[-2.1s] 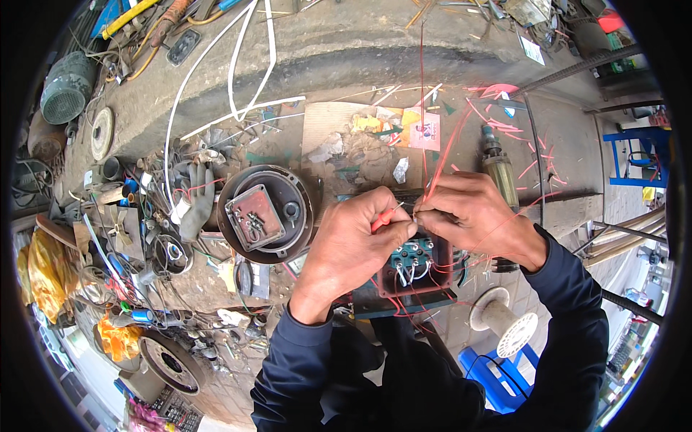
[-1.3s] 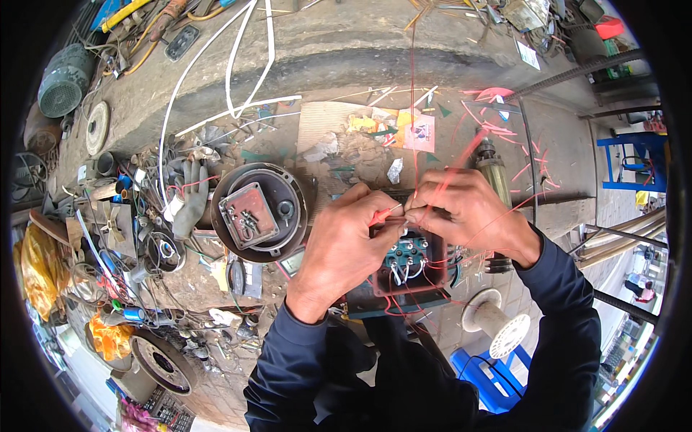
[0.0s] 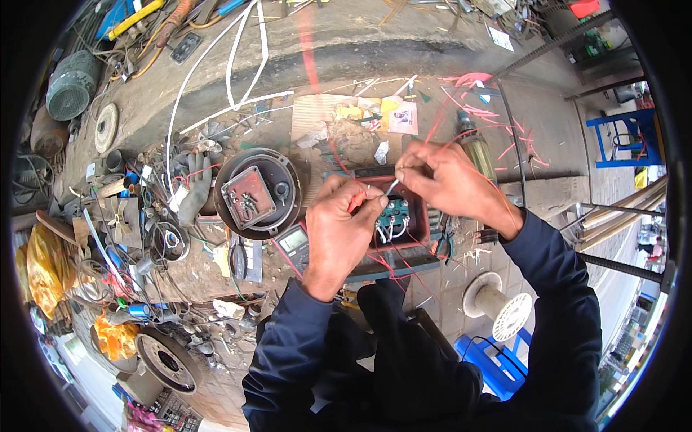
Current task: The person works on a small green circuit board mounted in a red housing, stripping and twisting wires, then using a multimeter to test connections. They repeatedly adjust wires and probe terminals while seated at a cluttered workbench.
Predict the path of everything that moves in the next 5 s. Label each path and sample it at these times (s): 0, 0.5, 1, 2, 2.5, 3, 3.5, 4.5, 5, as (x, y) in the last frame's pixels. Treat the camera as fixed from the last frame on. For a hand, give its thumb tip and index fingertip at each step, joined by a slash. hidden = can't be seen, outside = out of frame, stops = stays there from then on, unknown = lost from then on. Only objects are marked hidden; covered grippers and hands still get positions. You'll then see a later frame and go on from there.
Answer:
red multimeter probe: (356, 201) (374, 197) (389, 187) (381, 181) (390, 175) (399, 181) (398, 183) (400, 179) (395, 181)
red wire with white sleeve: (402, 175) (433, 162) (425, 172) (406, 194) (401, 198) (400, 201) (402, 201) (400, 199) (401, 193)
left hand: (378, 197)/(376, 194) (388, 200)/(390, 190) (386, 188)/(396, 180) (383, 191)/(379, 184) stops
right hand: (399, 177)/(403, 171) (406, 164)/(417, 165) (446, 180)/(445, 170) (423, 206)/(416, 198) (420, 215)/(422, 212) (416, 206)/(410, 205) (419, 202)/(415, 200) (407, 202)/(404, 204) (414, 199)/(412, 196)

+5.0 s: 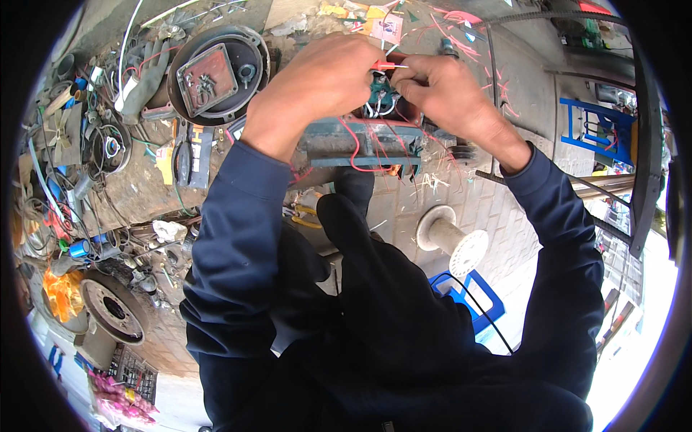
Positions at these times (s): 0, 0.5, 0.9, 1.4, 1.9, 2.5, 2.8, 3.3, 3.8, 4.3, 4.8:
red multimeter probe: (384, 66) (366, 73) (348, 75) (341, 75) (340, 76) (345, 71) (345, 72) (349, 69) (351, 68) (343, 67) (350, 70)
red wire with white sleeve: (389, 78) (384, 55) (427, 27) (378, 53) (363, 55) (369, 50) stops
left hand: (354, 75)/(364, 68) (377, 96)/(371, 74) (374, 87)/(367, 73) (360, 89)/(361, 70) (354, 91)/(353, 76) (365, 86)/(358, 73) (359, 83)/(354, 73) (353, 80)/(347, 74) (352, 74)/(349, 67) (350, 76)/(341, 72) (354, 78)/(346, 72)
right hand: (404, 85)/(400, 83) (386, 76)/(401, 57) (431, 73)/(430, 67) (386, 72)/(387, 70) (368, 78)/(362, 71) (372, 74)/(379, 77) (375, 76)/(380, 77) (374, 76)/(376, 76) stops

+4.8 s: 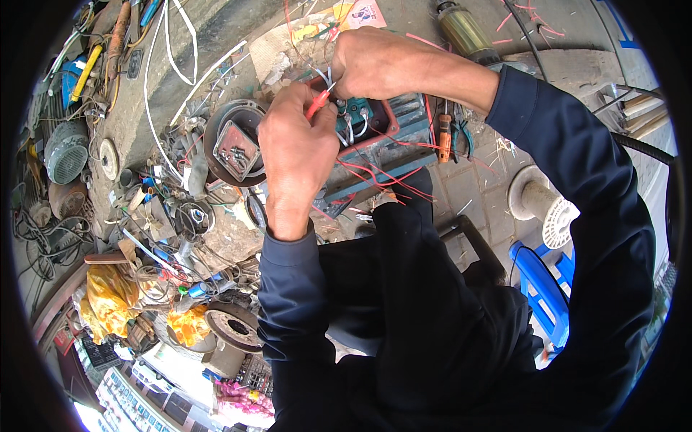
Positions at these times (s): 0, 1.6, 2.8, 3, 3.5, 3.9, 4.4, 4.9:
red multimeter probe: (319, 103) (313, 107) (301, 85) (306, 86) (303, 88) (301, 82) (322, 79) (321, 82)
red wire with white sleeve: (330, 73) (321, 77) (330, 74) (333, 77) (332, 78) (337, 67) (333, 58) (335, 77)
left hand: (325, 107)/(316, 106) (327, 112)/(316, 109) (315, 90)/(304, 89) (319, 84)/(307, 81) (315, 83)/(308, 82) (320, 76)/(318, 82) (320, 92)/(321, 82) (326, 89)/(328, 78)
right hand: (344, 90)/(351, 85) (345, 93)/(340, 89) (348, 90)/(351, 87) (350, 94)/(350, 92) (342, 102)/(348, 95) (336, 96)/(355, 80) (332, 82)/(359, 75) (357, 75)/(351, 68)

